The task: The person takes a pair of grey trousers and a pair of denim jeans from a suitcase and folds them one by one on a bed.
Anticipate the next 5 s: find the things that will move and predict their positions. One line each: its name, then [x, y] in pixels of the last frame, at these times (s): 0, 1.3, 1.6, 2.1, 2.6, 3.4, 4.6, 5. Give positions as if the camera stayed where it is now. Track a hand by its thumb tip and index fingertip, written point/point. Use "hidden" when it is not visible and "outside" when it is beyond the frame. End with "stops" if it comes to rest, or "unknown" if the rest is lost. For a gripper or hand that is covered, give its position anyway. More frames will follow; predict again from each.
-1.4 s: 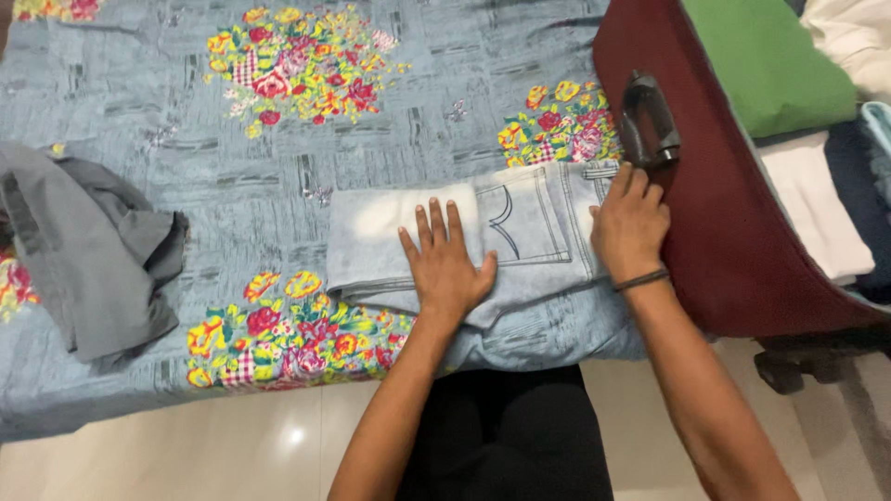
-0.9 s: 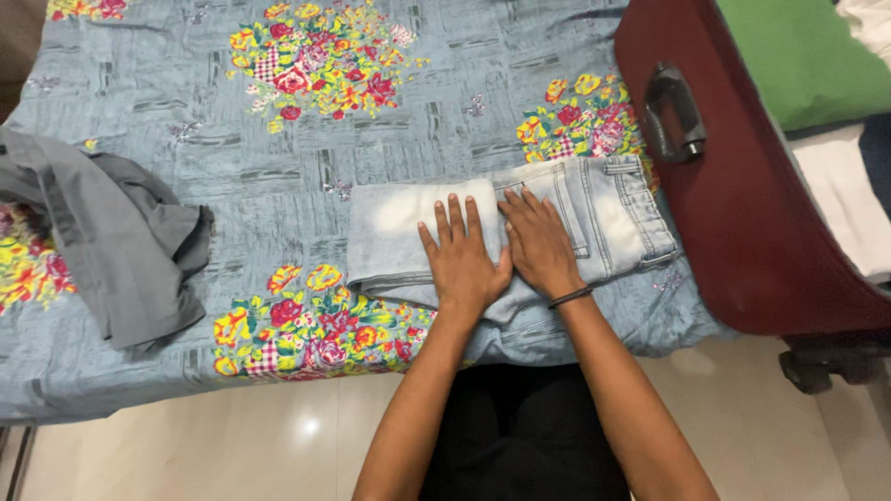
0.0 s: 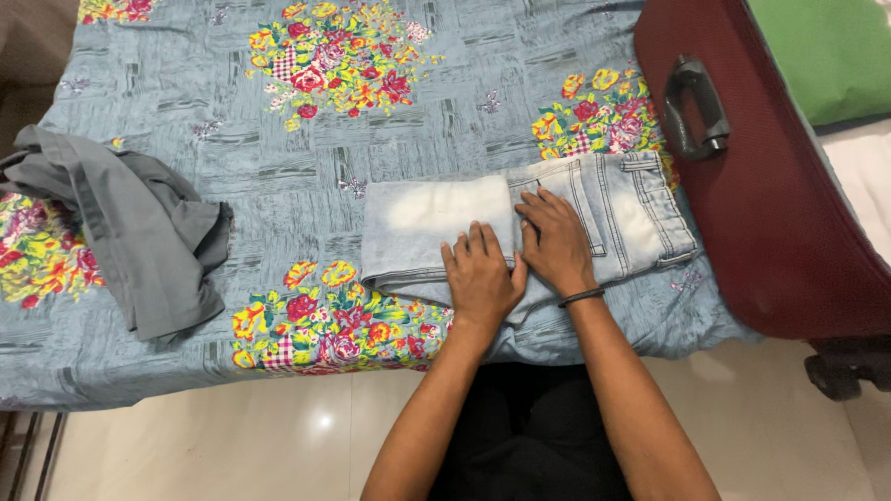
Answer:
light blue faded denim jeans: [518, 225] [516, 232] [506, 234] [501, 229] [450, 237] stops
left hand: [518, 256]/[482, 223] [495, 244]/[478, 221] [462, 227]/[442, 202] [453, 229]/[431, 208] [313, 226]/[294, 213] [366, 228]/[333, 198] [376, 237]/[352, 214] [357, 239]/[351, 208]
right hand: [525, 224]/[520, 208] [522, 236]/[510, 210] [521, 237]/[507, 212] [467, 231]/[473, 202] [470, 233]/[472, 208] [470, 233]/[474, 209] [392, 236]/[376, 215] [396, 239]/[379, 216]

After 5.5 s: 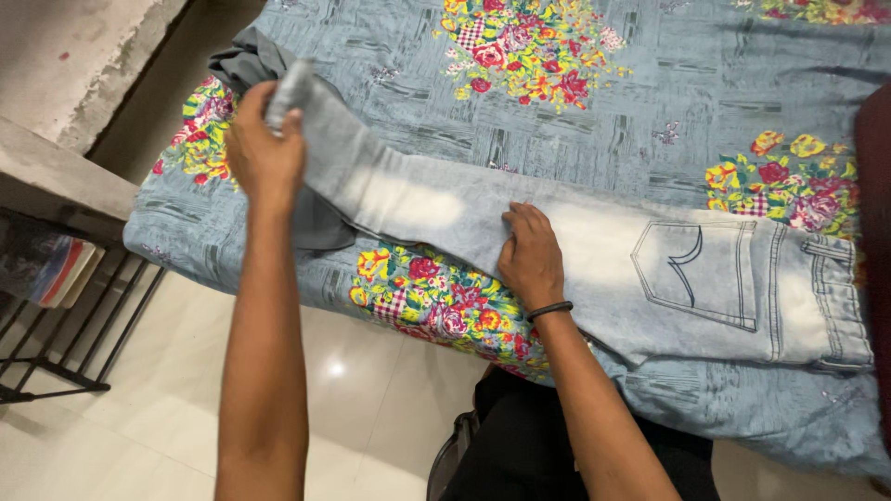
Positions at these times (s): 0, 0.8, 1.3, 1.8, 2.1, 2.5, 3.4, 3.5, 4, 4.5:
left hand: [297, 118]/[269, 89] [384, 193]/[355, 151] [499, 224]/[492, 195] [499, 231]/[487, 198] [501, 230]/[490, 199] [503, 231]/[492, 200] [504, 233]/[492, 203] [504, 233]/[492, 202] [503, 232]/[491, 204] [501, 251]/[515, 208]
right hand: [515, 240]/[508, 216] [512, 240]/[505, 218] [508, 236]/[504, 219] [619, 313]/[619, 297] [665, 281]/[667, 264] [703, 227]/[720, 208] [723, 245]/[729, 230] [730, 251]/[727, 246] [730, 269]/[730, 264] [710, 374]/[708, 362]

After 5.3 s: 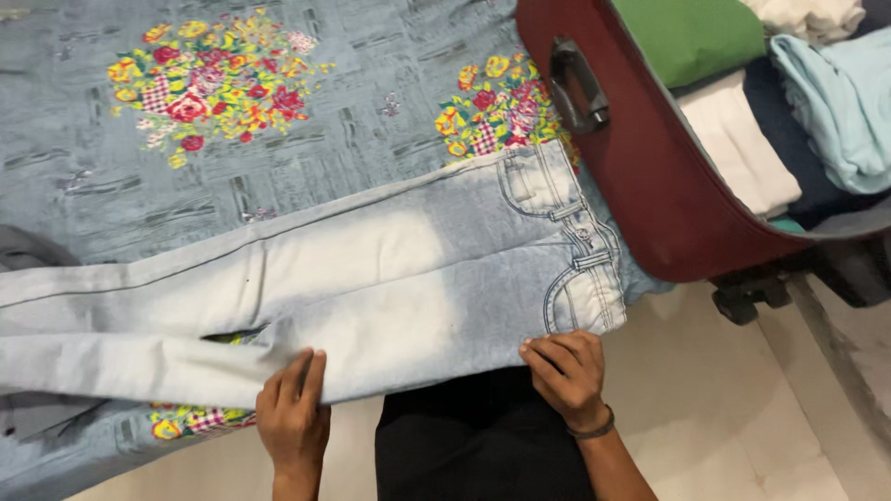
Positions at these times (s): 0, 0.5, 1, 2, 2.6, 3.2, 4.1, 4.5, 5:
light blue faded denim jeans: [355, 299] [400, 306] [393, 305] [419, 293] [419, 293] [451, 304] [405, 294] stops
left hand: [304, 392]/[319, 352] [367, 453]/[379, 427] [418, 499]/[429, 462] [526, 319]/[512, 286] [539, 218]/[516, 188] [514, 176]/[479, 178] [520, 237]/[524, 222] [517, 236]/[522, 222] [532, 258]/[517, 223]
right hand: [530, 348]/[523, 347] [576, 382]/[558, 371] [588, 379]/[566, 366] [528, 320]/[523, 293] [568, 270]/[586, 240] [593, 267]/[579, 246] [537, 236]/[547, 238] [545, 235]/[552, 218] [537, 237]/[541, 231]

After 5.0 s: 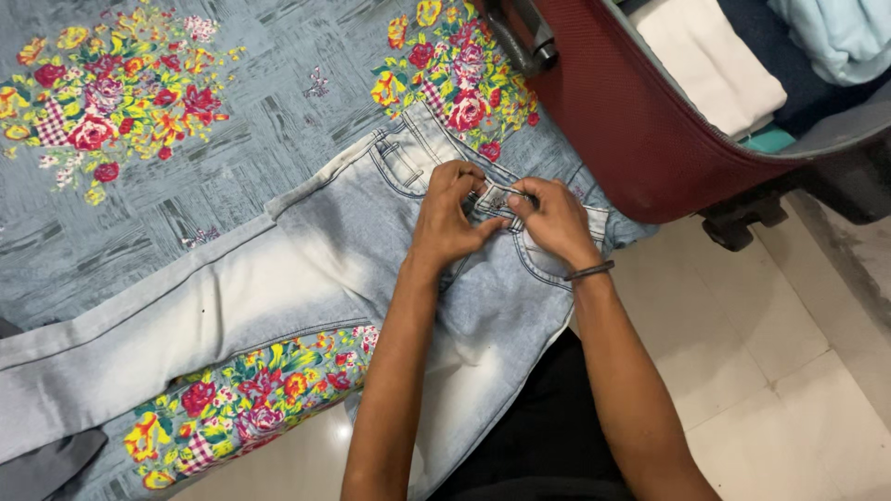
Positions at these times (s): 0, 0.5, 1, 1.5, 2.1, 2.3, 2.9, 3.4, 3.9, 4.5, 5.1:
light blue faded denim jeans: [376, 292] [378, 295] [374, 292] [377, 293] [377, 291] [376, 290] [371, 292] [361, 295] [361, 298] [360, 301] [365, 288]
left hand: [506, 227]/[482, 191] [498, 210]/[485, 194] [492, 211]/[478, 199] [492, 222]/[486, 208] [497, 197]/[492, 193] [494, 174]/[486, 177] [461, 169]/[455, 154] [472, 193]/[460, 199] [451, 267]/[452, 246] [455, 263]/[457, 253] [424, 285]/[423, 274]
right hand: [509, 200]/[513, 191] [512, 193]/[513, 201] [501, 200]/[510, 193] [489, 216]/[516, 208] [506, 224]/[504, 210] [506, 235]/[494, 237] [481, 253]/[492, 214] [517, 267]/[516, 268] [475, 287]/[483, 262] [486, 262]/[481, 254] [498, 237]/[493, 237]

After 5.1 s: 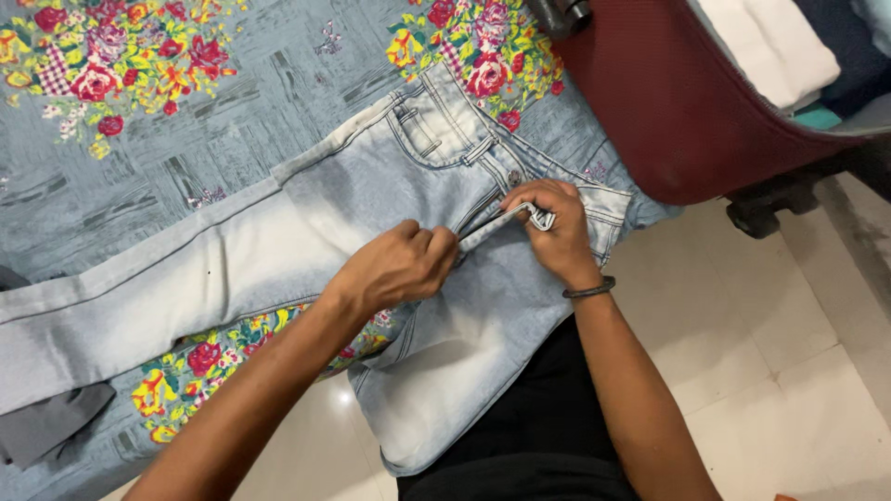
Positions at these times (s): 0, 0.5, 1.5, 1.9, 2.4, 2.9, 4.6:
light blue faded denim jeans: [376, 257] [369, 256] [379, 265] [405, 258] [385, 270] [382, 301] [70, 197]
left hand: [438, 257]/[437, 246] [447, 215]/[480, 180] [368, 132]/[372, 133] [465, 133]/[394, 86] [381, 100]/[354, 109] [263, 137]/[271, 122] unknown
right hand: [517, 211]/[512, 211] [516, 259]/[510, 247] [530, 255]/[599, 218] [554, 257]/[623, 227] [549, 230]/[573, 206] [572, 217]/[585, 179] unknown

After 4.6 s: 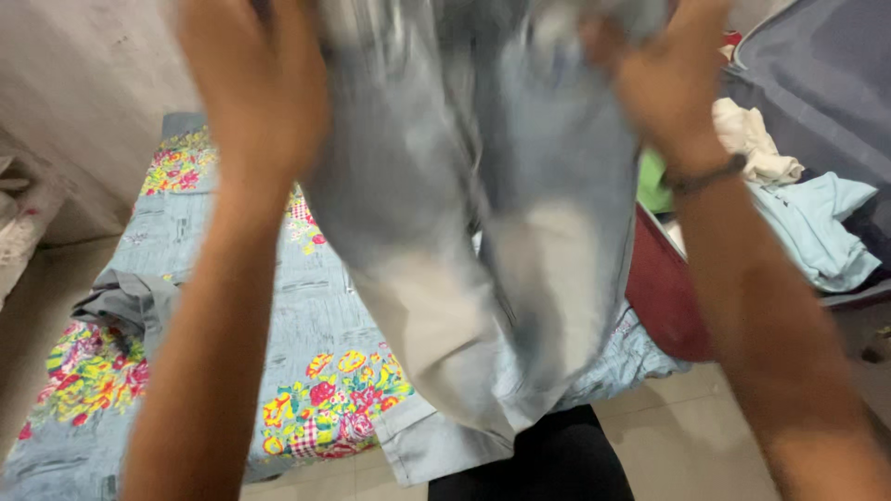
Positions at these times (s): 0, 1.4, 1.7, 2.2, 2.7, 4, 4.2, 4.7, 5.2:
light blue faded denim jeans: [473, 223] [499, 299] [502, 241] [485, 225] [471, 248] [523, 229] [510, 243] [490, 234] [407, 296]
left hand: [323, 28]/[293, 24] [489, 210]/[461, 192] [441, 142]/[425, 130] [319, 54]/[348, 34] [396, 230]/[467, 227] [553, 228]/[524, 166] [487, 237]/[462, 185] [505, 377]/[448, 261] [434, 335]/[380, 289]

